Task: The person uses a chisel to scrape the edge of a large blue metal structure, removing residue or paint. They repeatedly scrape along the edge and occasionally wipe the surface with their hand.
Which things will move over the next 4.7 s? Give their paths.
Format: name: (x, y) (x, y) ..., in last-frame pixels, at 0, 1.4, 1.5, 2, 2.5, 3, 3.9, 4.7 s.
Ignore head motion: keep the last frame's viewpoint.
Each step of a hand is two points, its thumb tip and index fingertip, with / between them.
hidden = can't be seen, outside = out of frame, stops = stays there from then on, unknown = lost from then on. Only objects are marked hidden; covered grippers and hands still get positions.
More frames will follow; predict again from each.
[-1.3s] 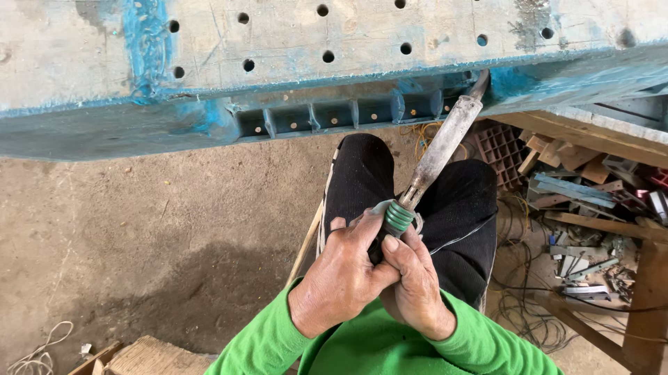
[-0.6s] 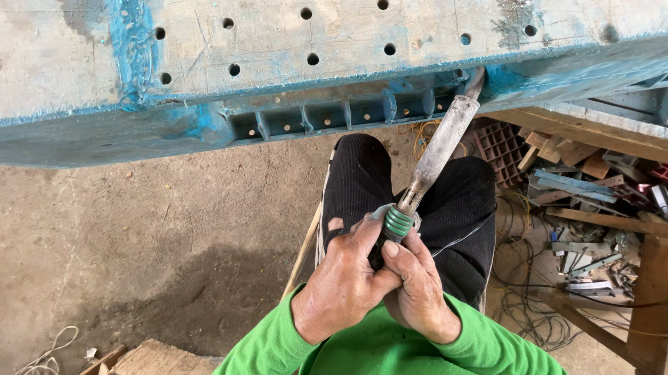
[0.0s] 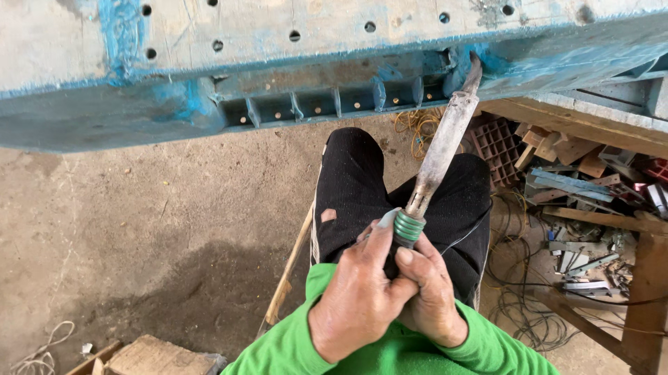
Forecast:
chisel-tipped soldering iron with green handle: (427, 180) (418, 154) (417, 153) (410, 126) (410, 120) (417, 158) (417, 174) (415, 174)
left hand: (411, 269)/(401, 212) (396, 232)/(390, 172) (395, 227)/(393, 171) (391, 200)/(385, 156) (391, 191)/(393, 140) (389, 240)/(391, 187) (404, 260)/(398, 205) (407, 260)/(393, 202)
right hand: (408, 255)/(382, 225) (398, 210)/(373, 191) (398, 207)/(372, 188) (392, 180)/(374, 164) (392, 175)/(375, 154) (391, 220)/(374, 194) (397, 244)/(374, 218) (399, 244)/(370, 218)

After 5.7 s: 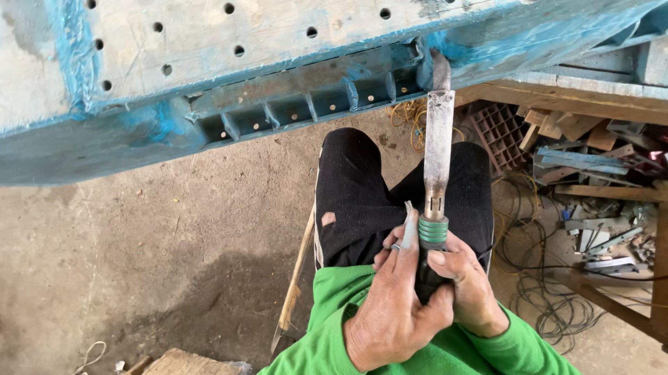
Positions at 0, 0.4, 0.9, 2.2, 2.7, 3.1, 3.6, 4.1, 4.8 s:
chisel-tipped soldering iron with green handle: (435, 185) (463, 187) (435, 220) (405, 162) (401, 149) (396, 140) (394, 127) (398, 131) (404, 188)
left hand: (447, 296)/(406, 216) (488, 301)/(442, 230) (435, 311)/(405, 252) (382, 251)/(373, 183) (373, 236)/(372, 169) (366, 219)/(368, 159) (366, 209)/(366, 148) (365, 210)/(371, 148) (389, 268)/(377, 203)
right hand: (436, 253)/(398, 232) (472, 255)/(437, 236) (426, 285)/(407, 255) (385, 226)/(371, 202) (378, 210)/(370, 184) (374, 197)/(365, 173) (373, 186)/(364, 164) (376, 187)/(370, 166) (385, 243)/(375, 214)

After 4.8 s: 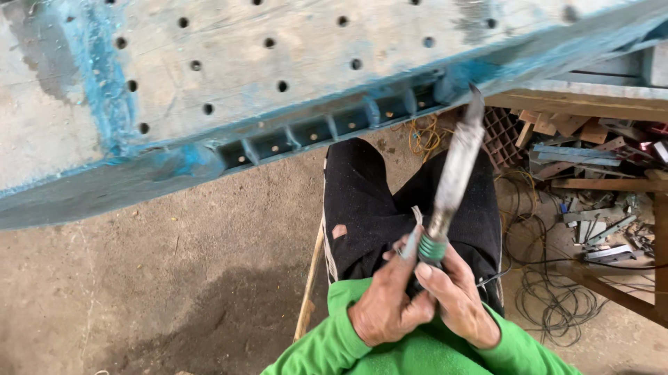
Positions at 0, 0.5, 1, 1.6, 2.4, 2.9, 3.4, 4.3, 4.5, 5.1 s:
chisel-tipped soldering iron with green handle: (444, 208) (562, 195) (550, 181) (549, 172) (542, 182) (529, 187) (530, 193) (539, 174) (521, 162) (533, 167)
left hand: (434, 296)/(416, 226) (657, 158)/outside unknown
right hand: (426, 267)/(411, 234) (529, 245)/(525, 225) (561, 227)/(524, 214) (567, 217)/(520, 207) (589, 213)/(513, 205) (568, 216)/(516, 222) (563, 228)/(524, 237) (565, 209)/(507, 213) (544, 202)/(492, 206) unknown

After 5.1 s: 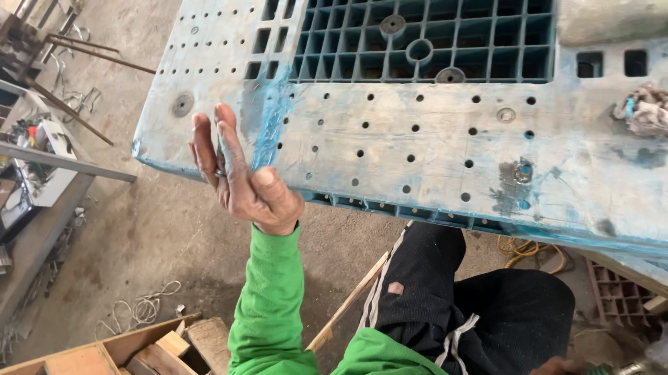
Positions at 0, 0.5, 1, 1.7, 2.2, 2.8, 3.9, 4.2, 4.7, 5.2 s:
chisel-tipped soldering iron with green handle: (608, 349) (620, 361) (619, 355) (612, 360) (613, 345) (597, 345) (588, 349) stops
left hand: (260, 169)/(228, 121) (312, 142)/(305, 109) outside/(604, 372) outside (572, 371)/(582, 360) outside/(583, 367) outside outside (557, 374)/outside outside/(574, 374)

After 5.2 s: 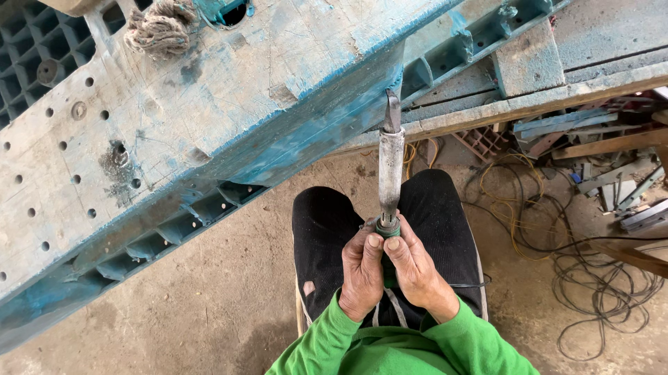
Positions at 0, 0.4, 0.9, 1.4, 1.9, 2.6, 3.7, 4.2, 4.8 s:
chisel-tipped soldering iron with green handle: (388, 198) (389, 199) (388, 213) (390, 206) stops
left hand: (377, 237)/(396, 223) (378, 235)/(397, 225) (381, 248)/(397, 239) (380, 243)/(398, 233) (378, 242)/(401, 219) stops
right hand: (391, 240)/(374, 216) (393, 242)/(375, 215) (392, 253)/(376, 240) (395, 246)/(377, 230) (394, 245)/(374, 227) (393, 243)/(376, 225) (397, 246)/(378, 230) (392, 246)/(375, 225) (397, 247)/(382, 226)

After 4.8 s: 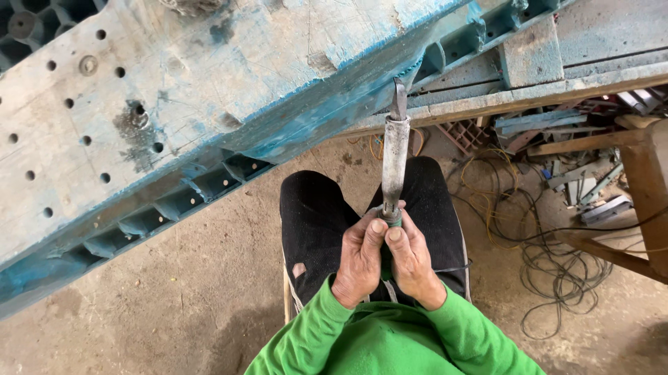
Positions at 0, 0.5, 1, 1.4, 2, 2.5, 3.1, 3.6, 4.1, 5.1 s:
chisel-tipped soldering iron with green handle: (391, 187) (392, 193) (392, 195) (389, 190) (387, 192) (384, 196) (398, 204) (396, 202) (388, 200) (385, 204)
left hand: (379, 220)/(399, 206) (382, 229)/(403, 214) (384, 229)/(404, 214) (379, 222)/(398, 208) (375, 222)/(395, 208) (372, 223)/(392, 208) (387, 234)/(407, 221) (387, 235)/(407, 218) (375, 228)/(395, 215) (371, 228)/(393, 214)
right hand: (395, 229)/(378, 209) (397, 238)/(381, 221) (400, 237)/(378, 216) (394, 230)/(373, 210) (391, 230)/(372, 205) (388, 232)/(372, 207) (405, 249)/(391, 220) (406, 243)/(385, 222) (389, 239)/(371, 216) (386, 242)/(378, 215)

